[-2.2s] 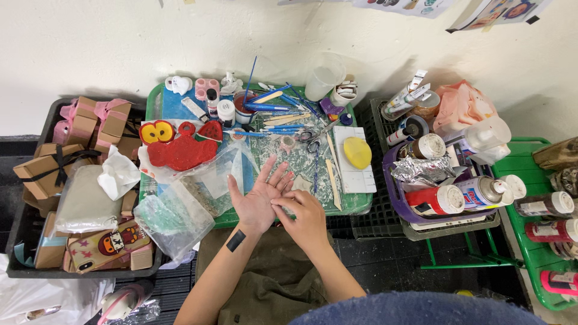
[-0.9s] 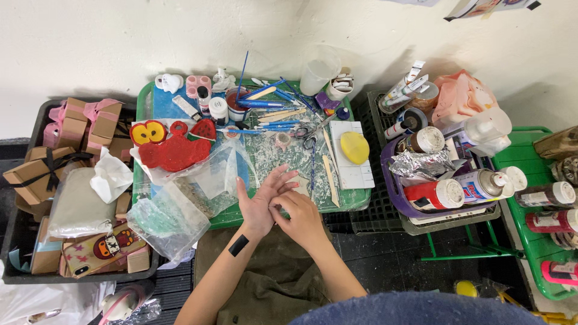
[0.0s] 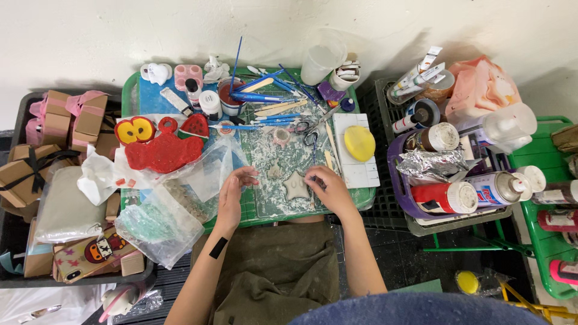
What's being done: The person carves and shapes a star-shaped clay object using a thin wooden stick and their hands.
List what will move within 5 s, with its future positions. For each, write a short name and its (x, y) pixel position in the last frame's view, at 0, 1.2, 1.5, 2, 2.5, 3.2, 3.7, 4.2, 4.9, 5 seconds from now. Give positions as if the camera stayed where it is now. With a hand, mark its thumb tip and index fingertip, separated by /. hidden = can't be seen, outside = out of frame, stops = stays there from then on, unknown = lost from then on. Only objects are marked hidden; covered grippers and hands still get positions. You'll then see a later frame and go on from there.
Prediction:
right hand: (306, 182)/(307, 178) (308, 180)/(307, 177) (308, 184)/(307, 179) (307, 185)/(306, 180) (309, 183)/(307, 178) (309, 185)/(307, 180) (310, 184)/(308, 179) (321, 180)/(317, 175) (314, 186)/(312, 182) (313, 186)/(311, 182)

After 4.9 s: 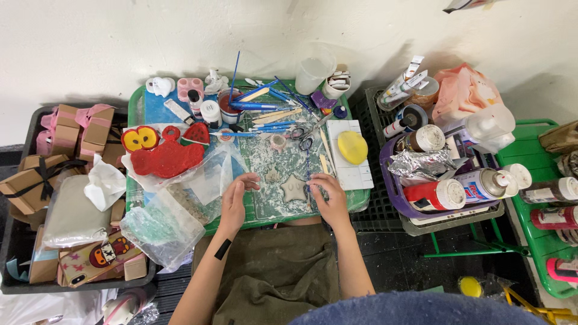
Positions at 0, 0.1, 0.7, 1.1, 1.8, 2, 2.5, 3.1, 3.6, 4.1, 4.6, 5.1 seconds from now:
left hand: (240, 182)/(256, 177) (241, 182)/(256, 177) (247, 183)/(261, 179) (247, 183)/(261, 179) (247, 182)/(261, 179) (247, 182)/(261, 179) (247, 182)/(261, 179) (258, 186)/(262, 179) (266, 198)/(264, 189) (262, 196)/(265, 187) (263, 203)/(259, 194) (262, 204)/(259, 198)
right hand: (312, 187)/(310, 183) (311, 188)/(308, 184) (311, 181)/(308, 180) (308, 183)/(304, 182) (311, 182)/(306, 182) (309, 183)/(304, 183) (310, 182)/(305, 181) (319, 179)/(313, 178) (319, 179)/(314, 180) (281, 209)/(280, 209) (269, 204)/(271, 199) (269, 204)/(272, 199)

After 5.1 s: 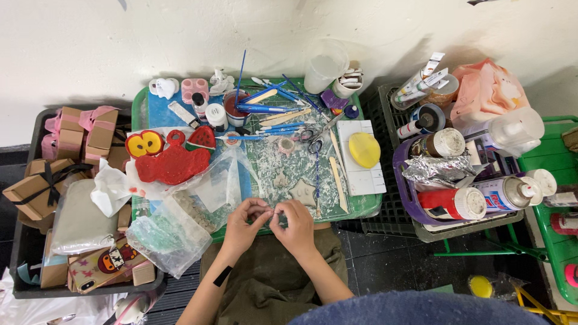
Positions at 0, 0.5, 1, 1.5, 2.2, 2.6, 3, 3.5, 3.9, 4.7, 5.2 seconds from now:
small pinch of gray clay: (273, 209) (301, 206) (314, 204) (301, 207) (297, 211) (296, 215) (280, 204) (277, 204) (277, 203) (279, 201) (270, 189)
left hand: (268, 212)/(265, 206) (269, 206)/(265, 199) (272, 188)/(272, 183) (296, 211)/(300, 210) (294, 217)/(293, 214) (294, 220)/(292, 215) (282, 206)/(281, 206) (270, 204)/(272, 212) (251, 201)/(254, 213) (275, 204)/(282, 201) (261, 190)/(274, 189)
right hand: (275, 214)/(279, 210) (301, 207)/(306, 210) (317, 206)/(317, 202) (305, 212)/(303, 208) (300, 215)/(301, 208) (300, 218)/(303, 214) (308, 215)/(308, 214) (286, 188)/(288, 183) (283, 185)/(283, 181) (283, 207)/(285, 202) (283, 209)/(286, 207)

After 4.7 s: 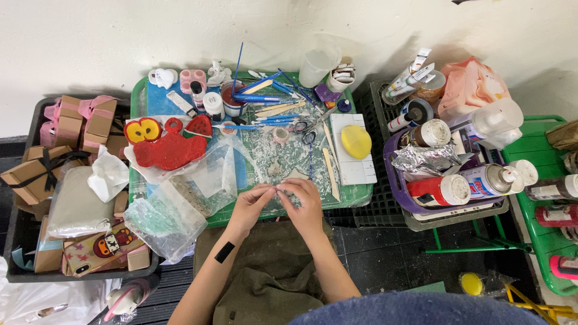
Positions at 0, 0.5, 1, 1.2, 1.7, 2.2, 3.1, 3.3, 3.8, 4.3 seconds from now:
small pinch of gray clay: (275, 188) (266, 178) (256, 204) (258, 199) (256, 198) (259, 194) (263, 195) (259, 199) (260, 198) (299, 169)
left hand: (271, 192)/(278, 190) (258, 179)/(271, 179) (224, 169)/(261, 156) (219, 172)/(260, 155) (213, 173)/(258, 150) (217, 174)/(264, 154) (211, 173)/(260, 152) (210, 176)/(261, 154) (220, 177)/(270, 159) (276, 184)/(284, 168)
right hand: (279, 192)/(281, 187) (279, 194)/(282, 192) (268, 215)/(258, 205) (274, 213)/(260, 199) (276, 214)/(257, 203) (270, 205)/(262, 193) (267, 201)/(267, 195) (262, 204)/(262, 198) (264, 203)/(265, 200) (301, 173)/(303, 169)

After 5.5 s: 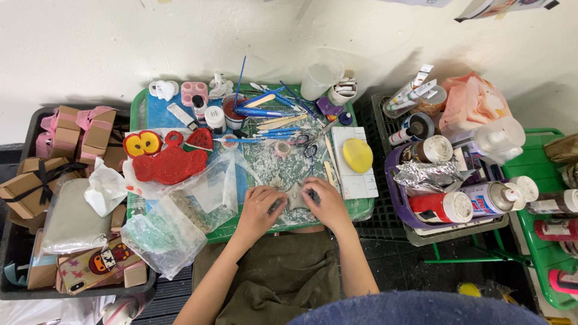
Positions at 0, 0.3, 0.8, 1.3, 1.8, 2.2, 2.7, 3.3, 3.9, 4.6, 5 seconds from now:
right hand: (302, 194)/(305, 191) (301, 193)/(302, 189) (298, 192)/(300, 188) (298, 193)/(299, 189) (303, 191)/(303, 188) (303, 194)/(300, 190) (303, 193)/(300, 190) (303, 193)/(300, 189) (305, 192)/(303, 188) (326, 184)/(324, 179) (315, 192)/(311, 188)

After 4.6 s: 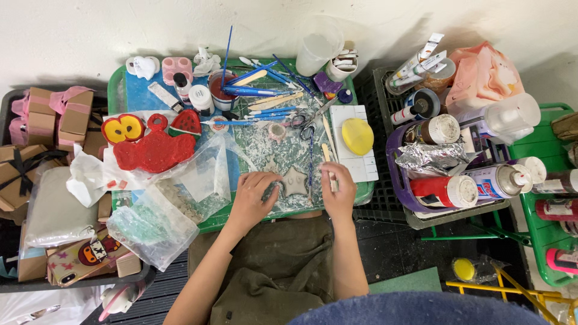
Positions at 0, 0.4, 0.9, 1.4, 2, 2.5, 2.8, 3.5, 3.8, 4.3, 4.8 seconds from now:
right hand: (324, 171)/(322, 166) (313, 180)/(308, 176) (308, 182)/(302, 179) (308, 181)/(304, 177) (309, 180)/(305, 177) (309, 181)/(304, 177) (308, 182)/(304, 177) (307, 182)/(304, 178) stops

